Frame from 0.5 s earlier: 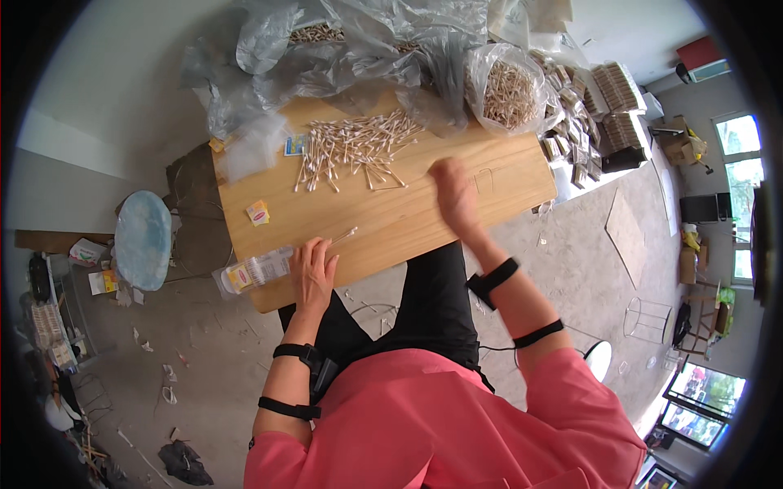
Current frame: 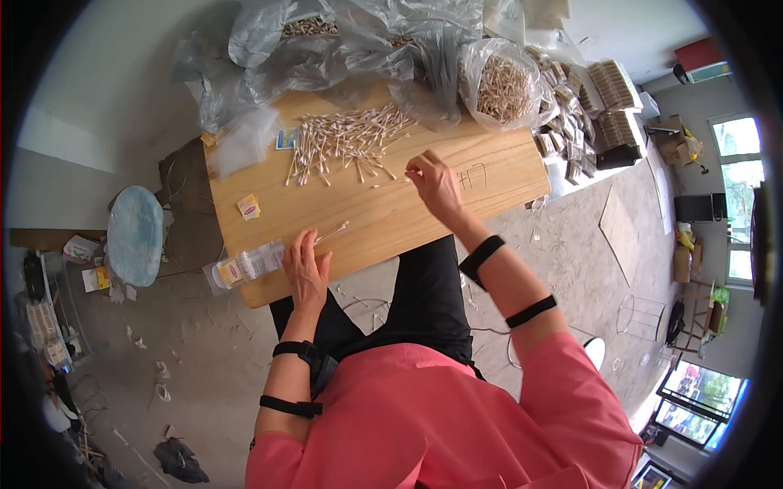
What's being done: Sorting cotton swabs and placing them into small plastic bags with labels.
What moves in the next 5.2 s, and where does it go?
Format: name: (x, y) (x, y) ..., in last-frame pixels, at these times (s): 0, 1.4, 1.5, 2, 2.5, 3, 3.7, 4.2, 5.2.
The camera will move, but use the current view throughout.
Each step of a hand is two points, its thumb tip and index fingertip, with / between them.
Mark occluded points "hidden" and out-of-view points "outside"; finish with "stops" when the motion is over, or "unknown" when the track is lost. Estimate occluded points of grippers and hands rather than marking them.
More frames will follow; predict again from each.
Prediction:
wooden cotton swab: (332, 233) (338, 229) (340, 228) (353, 228) stops
wooden cotton swab: (390, 183) (362, 207) (363, 207) hidden hidden hidden hidden hidden hidden
wooden cotton swab: (383, 169) (382, 186) (368, 192) hidden hidden hidden hidden hidden hidden
left hand: (329, 255)/(316, 231) (349, 258)/(341, 223) (352, 257)/(341, 223) (355, 261)/(345, 224) stops
right hand: (408, 170)/(410, 167) (398, 186)/(400, 184) (380, 200)/(383, 194) (373, 168)/(374, 167) (374, 197)/(374, 192) (365, 184)/(366, 184) (378, 181)/(382, 180) (371, 193)/(373, 191) (358, 192)/(361, 189)

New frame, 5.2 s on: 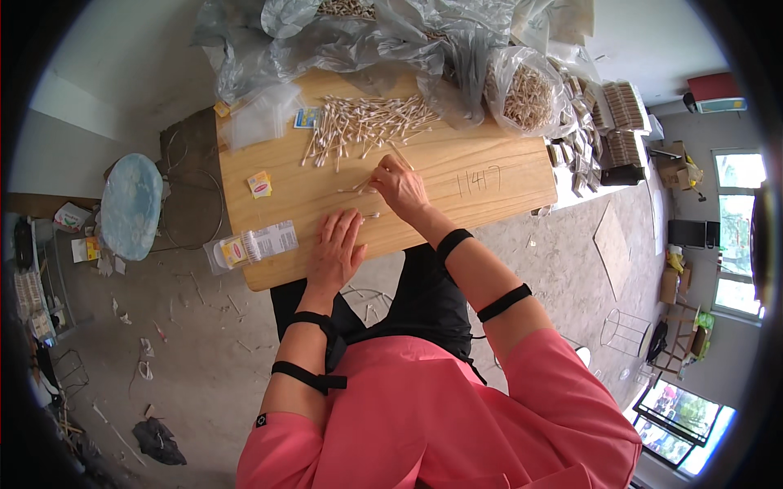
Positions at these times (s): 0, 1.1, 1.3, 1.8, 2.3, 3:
wooden cotton swab: (356, 189) (363, 216) (365, 217) hidden hidden hidden
wooden cotton swab: hidden hidden hidden hidden (355, 165) (360, 184)
right hand: (372, 181)/(376, 178) (365, 184)/(365, 174) (380, 177)/(383, 165) (370, 196)/(372, 189) (363, 169)/(369, 164) (375, 183)/(377, 180)

